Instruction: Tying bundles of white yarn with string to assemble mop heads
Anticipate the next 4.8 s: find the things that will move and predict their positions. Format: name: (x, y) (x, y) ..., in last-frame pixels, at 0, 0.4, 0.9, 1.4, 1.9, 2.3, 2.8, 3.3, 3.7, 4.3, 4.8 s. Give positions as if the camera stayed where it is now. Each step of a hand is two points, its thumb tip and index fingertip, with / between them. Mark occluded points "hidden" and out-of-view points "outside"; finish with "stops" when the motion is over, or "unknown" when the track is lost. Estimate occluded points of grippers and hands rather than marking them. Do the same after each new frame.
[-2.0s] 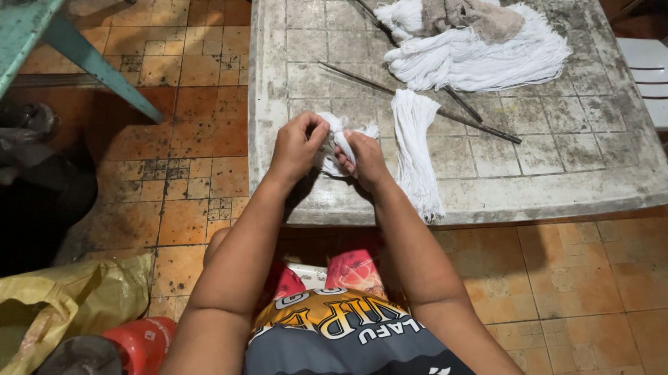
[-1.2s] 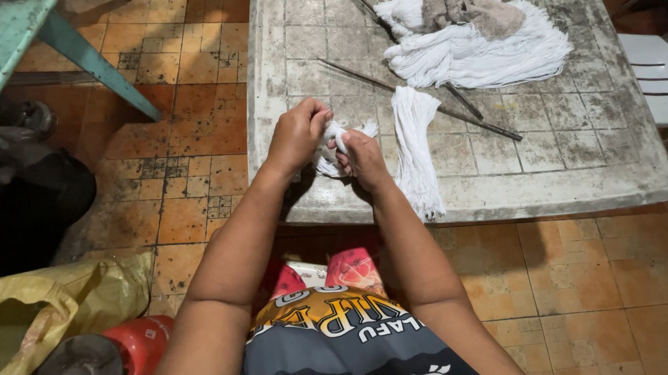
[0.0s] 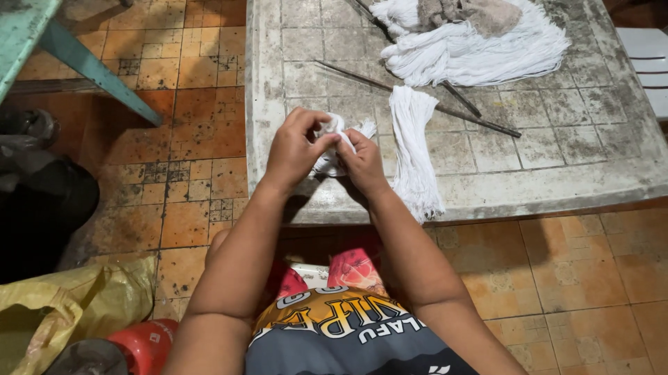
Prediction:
twisted white yarn bundle: (338, 141) (332, 143) (335, 145) (337, 144) (334, 144) (333, 146) (330, 148) (329, 147) (330, 147) (322, 146) (351, 62)
short white string: hidden (308, 115) hidden hidden hidden hidden hidden (297, 124) (281, 133) (255, 146) (232, 158)
left hand: (335, 133)/(327, 122) (296, 108)/(294, 112) (326, 137)/(324, 132) (326, 134)/(322, 131) (316, 132)/(315, 129) (321, 138)/(320, 138) (313, 129)/(313, 128) (279, 120)/(280, 121) (313, 133)/(310, 132) (254, 110)/(252, 112) (229, 135)/(215, 128)
right hand: (336, 135)/(334, 144) (337, 137)/(333, 145) (335, 138)/(335, 150) (331, 140)/(332, 151) (330, 142)/(330, 151) (328, 143)/(330, 153) (329, 144)/(330, 153) (330, 144)/(331, 153) (329, 143)/(329, 151) (325, 155)/(322, 147) (352, 74)/(356, 59)

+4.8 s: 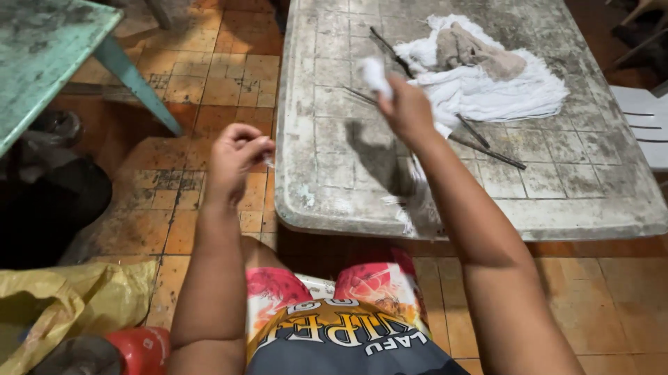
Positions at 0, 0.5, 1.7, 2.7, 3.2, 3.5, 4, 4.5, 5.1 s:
twisted white yarn bundle: (380, 87) (367, 127) stops
short white string: (268, 159) (322, 156) (343, 153) (350, 167) (353, 187) (345, 177) (358, 173) (332, 163) (336, 160)
left hand: (269, 139)/(257, 132) (316, 151)/(314, 139) (322, 154)/(323, 129) (341, 167)/(341, 147) (342, 163)/(343, 147) (340, 159)/(341, 143) (342, 161)/(348, 145) (313, 143)/(317, 132) (334, 149)/(333, 123)
right hand: (379, 98)/(383, 86) (327, 159)/(326, 156) (371, 170)/(368, 174) (356, 177)/(356, 170) (376, 167)/(375, 165) (363, 177)/(366, 169) (380, 161)/(373, 160) (373, 168)/(364, 159) (341, 165)/(342, 157)

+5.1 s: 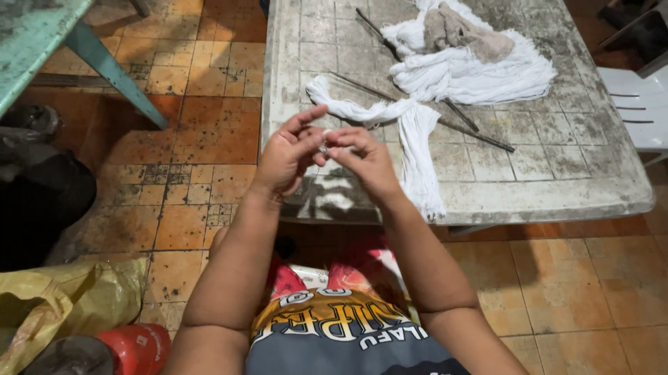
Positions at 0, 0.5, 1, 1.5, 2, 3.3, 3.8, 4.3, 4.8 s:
twisted white yarn bundle: (357, 112) (357, 112) (357, 112) (357, 112) (357, 112) (363, 107) (372, 97) (370, 119) (379, 116)
short white string: (325, 146) (326, 134) (313, 169) (27, 252) outside hidden hidden hidden hidden
left hand: (322, 134)/(320, 108) (307, 122)/(308, 110) (300, 168)/(298, 159) (2, 261)/outside outside (333, 99)/(346, 91) (343, 106)/(341, 100) (312, 131)/(310, 109) (323, 151)/(318, 143)
right hand: (330, 151)/(331, 143) (348, 138)/(343, 141) (351, 136)/(355, 156) (327, 162)/(329, 161) (321, 163)/(322, 164) (360, 125)/(369, 91) (380, 124)/(371, 111) (400, 123)/(394, 83) (324, 161)/(333, 119)

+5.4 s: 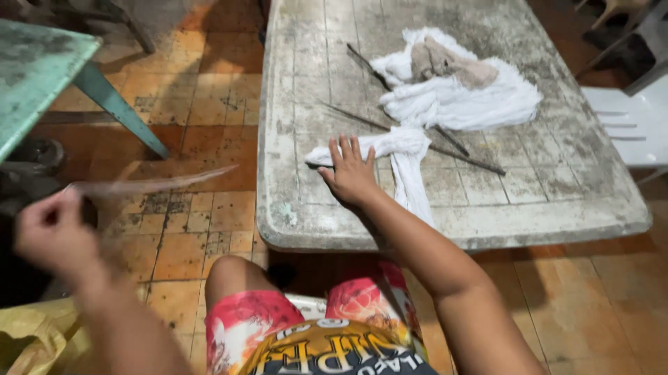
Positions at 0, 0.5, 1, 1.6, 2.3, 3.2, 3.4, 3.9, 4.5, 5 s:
long white yarn strand: (151, 184) (275, 211) (297, 207) (324, 192) (346, 189) (350, 191) (339, 191) (339, 193) (344, 178) (335, 204)
left hand: (82, 189)/(74, 192) (270, 212)/(269, 210) (297, 210)/(295, 207) (319, 194)/(318, 188) (293, 194)/(292, 194) (309, 194)/(302, 195) (285, 201)/(278, 201) (286, 211)/(279, 207) (286, 195)/(285, 175) (338, 210)/(341, 201)
right hand: (319, 167)/(332, 138) (281, 220)/(276, 196) (299, 210)/(299, 205) (329, 193)/(329, 195) (425, 161)/(420, 165) (419, 168)/(414, 169) (402, 170)/(399, 172) (398, 171)/(395, 175) (395, 170)/(398, 168) (336, 204)/(336, 201)

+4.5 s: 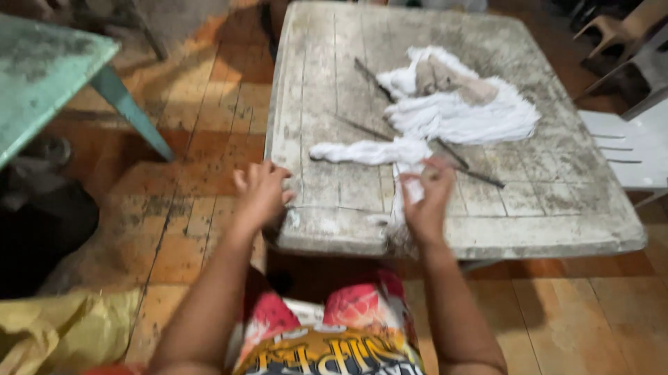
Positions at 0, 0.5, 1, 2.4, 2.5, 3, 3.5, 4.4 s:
long white yarn strand: (350, 185) (341, 209) (346, 207) (344, 208) (339, 209) (344, 212) (429, 195) (353, 146)
left hand: (293, 199)/(292, 180) (343, 215)/(346, 206) (341, 214)/(342, 211) (344, 209)/(342, 207) (343, 208)/(342, 207) (343, 207)/(344, 205) (338, 216)/(337, 214) (324, 139)/(321, 140)
right hand: (399, 180)/(402, 177) (343, 208)/(343, 205) (352, 205)/(348, 207) (347, 208)/(348, 204) (352, 204)/(352, 205) (351, 238)/(344, 235) (505, 164)/(478, 149) (340, 154)/(340, 144)

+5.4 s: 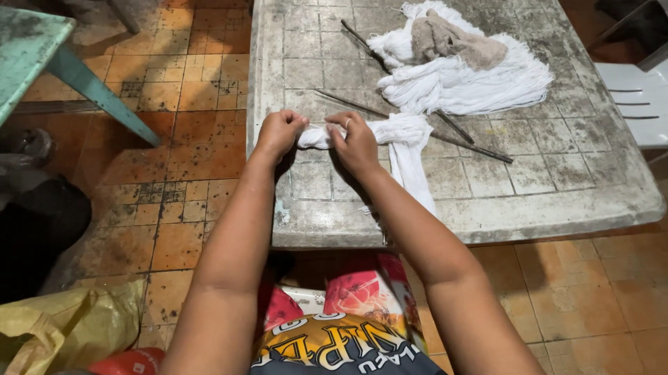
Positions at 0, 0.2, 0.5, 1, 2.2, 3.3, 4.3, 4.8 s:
long white yarn strand: (347, 123) (318, 125) (333, 119) (334, 122) (330, 181) (349, 191) (455, 165) (351, 198)
left hand: (307, 124)/(305, 128) (308, 123)/(307, 127) (304, 123)/(303, 126) (302, 129)/(301, 128) (306, 155)/(306, 162) (300, 196)/(293, 194) (278, 165)/(269, 161) (329, 193)/(336, 173)
right hand: (329, 133)/(325, 122) (315, 129)/(315, 123) (313, 128)/(314, 126) (315, 130)/(315, 125) (341, 178)/(339, 175) (414, 163)/(409, 162) (433, 150)/(433, 153) (325, 195)/(324, 193)

